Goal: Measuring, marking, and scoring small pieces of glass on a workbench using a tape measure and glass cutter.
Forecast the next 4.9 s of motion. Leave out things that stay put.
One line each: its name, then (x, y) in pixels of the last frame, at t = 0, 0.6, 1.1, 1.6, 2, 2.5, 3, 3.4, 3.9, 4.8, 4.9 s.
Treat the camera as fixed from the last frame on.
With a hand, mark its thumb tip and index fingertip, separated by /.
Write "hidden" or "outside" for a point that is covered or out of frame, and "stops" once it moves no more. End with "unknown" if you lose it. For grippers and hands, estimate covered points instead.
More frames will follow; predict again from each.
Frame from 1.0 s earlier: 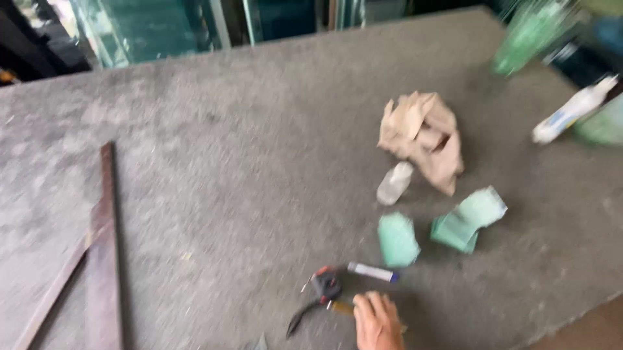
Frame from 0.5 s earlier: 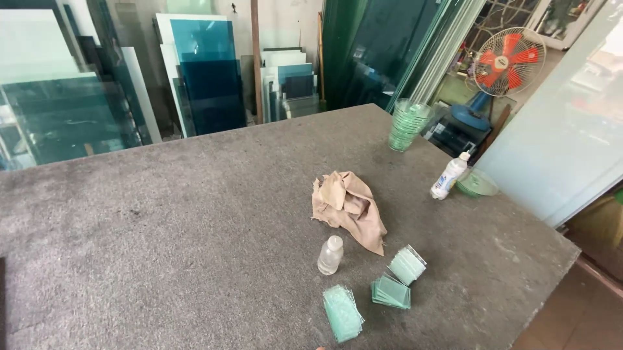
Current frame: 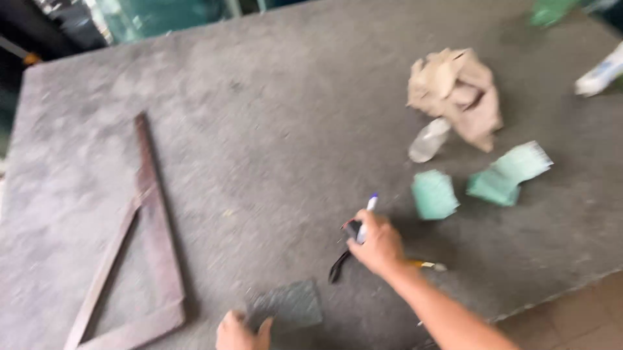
orange and black tape measure: (352, 230) outside outside outside (234, 342) (233, 343) (235, 343) (236, 343) (236, 343) (234, 309) (235, 310)
white marker with blue tip: (367, 218) (312, 338) (333, 334) (351, 331) (365, 328) outside (328, 349) (328, 347) (331, 346) (323, 324) (320, 321)
right hand: (352, 243)/(357, 223) outside unknown

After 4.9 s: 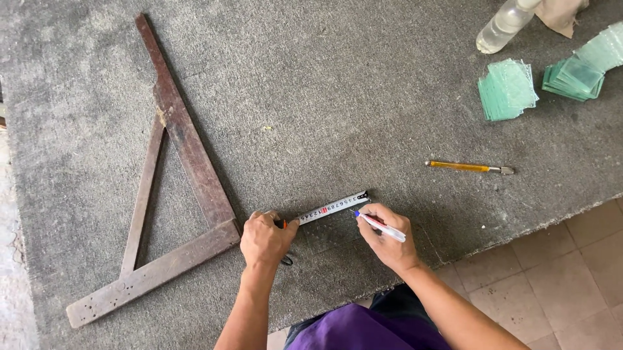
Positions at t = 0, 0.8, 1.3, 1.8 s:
orange and black tape measure: (279, 225) (280, 226) (316, 190) (401, 133)
white marker with blue tip: (379, 226) (378, 221) (453, 155) (437, 116)
left hand: (295, 223)/(277, 223) (296, 224)/(277, 224) (329, 154)/(319, 191) (254, 223)/(204, 186)
right hand: (361, 219)/(359, 214) (360, 217)/(359, 215) (449, 157)/(454, 146) (464, 181)/(466, 173)

